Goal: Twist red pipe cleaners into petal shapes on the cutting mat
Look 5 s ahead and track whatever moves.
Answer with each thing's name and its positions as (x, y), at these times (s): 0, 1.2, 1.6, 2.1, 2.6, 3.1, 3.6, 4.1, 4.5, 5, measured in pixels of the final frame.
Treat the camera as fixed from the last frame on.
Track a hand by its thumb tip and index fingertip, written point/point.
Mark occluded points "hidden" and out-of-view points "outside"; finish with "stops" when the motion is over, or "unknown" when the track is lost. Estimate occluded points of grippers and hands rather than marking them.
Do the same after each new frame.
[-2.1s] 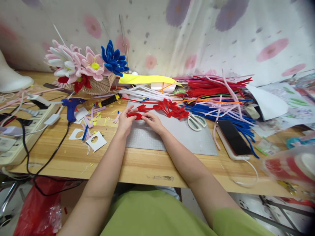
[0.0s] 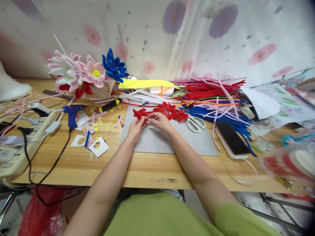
bunch of red pipe cleaner petals: (140, 114) (148, 113) (147, 114) (146, 116) (146, 116) (160, 107) (158, 109) (161, 113) stops
long red pipe cleaner: (139, 106) (139, 106) (139, 106) (139, 106) (139, 106) (139, 106) (139, 106) (139, 106) (139, 106) (146, 108)
left hand: (145, 117)/(147, 118) (149, 122)/(151, 121) (147, 127)/(150, 120) (148, 119)/(147, 114) (148, 120)/(147, 115) (141, 117)/(140, 114) (138, 118)/(135, 113) (132, 108)/(133, 102) (132, 109)/(133, 109) (133, 112)/(136, 111)
right hand: (149, 119)/(149, 118) (149, 123)/(146, 119) (148, 122)/(146, 119) (147, 126)/(145, 128) (147, 123)/(145, 127) (159, 110)/(157, 113) (162, 112)/(164, 108) (162, 120)/(161, 118) (166, 119)/(164, 117) (166, 119)/(163, 118)

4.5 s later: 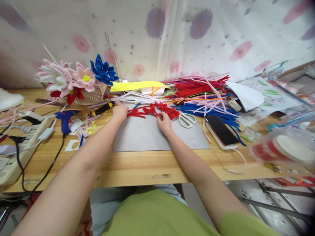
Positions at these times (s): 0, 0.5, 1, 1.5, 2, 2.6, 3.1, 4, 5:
long red pipe cleaner: (135, 108) (137, 108) (121, 96) (130, 109) (131, 104) (91, 97) (105, 98) (135, 115) (129, 117)
left hand: (125, 111)/(126, 111) (126, 113)/(129, 112) (112, 98)/(111, 96) (117, 107)/(119, 105) (120, 109)/(122, 109) (115, 121)/(114, 120) (126, 126)/(126, 124) (135, 131)/(133, 129) (134, 123)/(137, 123)
right hand: (158, 117)/(157, 116) (158, 118)/(156, 117) (157, 118)/(155, 117) (150, 112)/(147, 104) (144, 108)/(143, 109) (152, 123)/(153, 125) (159, 106)/(163, 97) (144, 97)/(146, 100) (134, 120)/(136, 122)

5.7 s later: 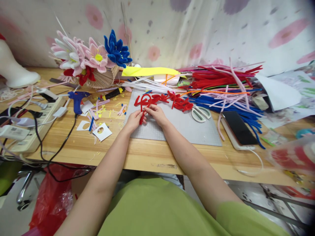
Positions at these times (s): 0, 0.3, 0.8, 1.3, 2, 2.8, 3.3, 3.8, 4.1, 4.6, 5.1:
long red pipe cleaner: (144, 103) (143, 104) (143, 104) (144, 104) (151, 110) (151, 111) (152, 111) (149, 109) (144, 110) (131, 102) (131, 102)
right hand: (144, 108)/(145, 111) (143, 109)/(144, 111) (143, 109)/(145, 112) (144, 110)/(144, 107) (151, 110)/(151, 109) (155, 102)/(156, 104) (157, 100)/(157, 105) (156, 101)/(155, 105) (150, 109)/(150, 111) (144, 110)/(147, 110) (153, 106)/(151, 105)

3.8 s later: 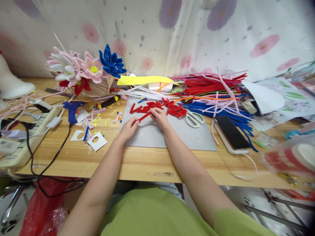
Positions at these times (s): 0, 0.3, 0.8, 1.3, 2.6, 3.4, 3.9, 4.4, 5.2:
long red pipe cleaner: (144, 117) (139, 118) (126, 110) (126, 111) (123, 107) (130, 109) (122, 110) (119, 112) (121, 110)
left hand: (139, 121)/(140, 123) (133, 120)/(132, 120) (138, 114)/(137, 114) (138, 115)/(136, 113) (133, 110)/(132, 112) (137, 112)/(137, 114) (131, 108)/(131, 112) (118, 106)/(120, 109) (121, 104)/(125, 110)
right hand: (150, 109)/(150, 113) (145, 117)/(146, 118) (140, 118)/(142, 118) (148, 113)/(146, 112) (142, 114)/(144, 113) (138, 114)/(138, 108) (137, 118)/(131, 108) (134, 119)/(135, 122) (132, 119)/(132, 120)

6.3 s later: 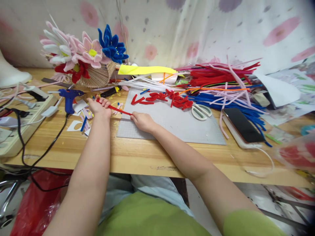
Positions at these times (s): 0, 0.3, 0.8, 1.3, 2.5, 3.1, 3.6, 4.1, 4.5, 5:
long red pipe cleaner: (115, 109) (117, 96) (114, 101) (121, 101) (125, 97) (132, 99) (132, 99) (135, 98) (137, 98) (150, 103)
short red pipe cleaner piece: (147, 103) (147, 103) (147, 103) (147, 103) (147, 103) (144, 102) (145, 103) (143, 108) (147, 107) (153, 107)
left hand: (86, 97)/(97, 97) (97, 81)/(103, 82) (102, 90)/(102, 88) (107, 85)/(108, 84) (130, 102)/(129, 105) (137, 103)/(135, 108) (135, 103)/(134, 106) unknown
right hand: (131, 116)/(132, 119) (129, 109)/(130, 115) unknown

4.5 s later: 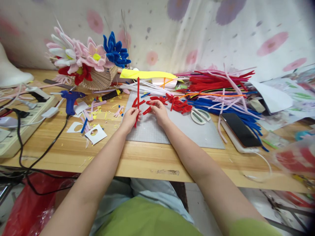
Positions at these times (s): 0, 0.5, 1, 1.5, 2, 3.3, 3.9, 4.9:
long red pipe cleaner: (138, 101) (150, 107) (154, 101) (152, 99) (149, 105) (142, 104) (137, 102) (138, 103)
short red pipe cleaner piece: (148, 110) (153, 110) (152, 113) (149, 115) (151, 115) (146, 113) (142, 122) (146, 124)
left hand: (141, 109)/(141, 112) (146, 116)/(146, 110) (145, 116)/(146, 111) (144, 116)/(144, 112) (148, 116)/(147, 110) (148, 116)/(144, 112) (144, 110)/(140, 111) (146, 114)/(143, 112)
right hand: (151, 107)/(151, 103) (156, 103)/(156, 99) (153, 108)/(153, 103) (148, 110)/(148, 106) (148, 107)/(150, 107) (144, 112)/(143, 106) (142, 113)/(143, 109) (144, 108)/(146, 110)

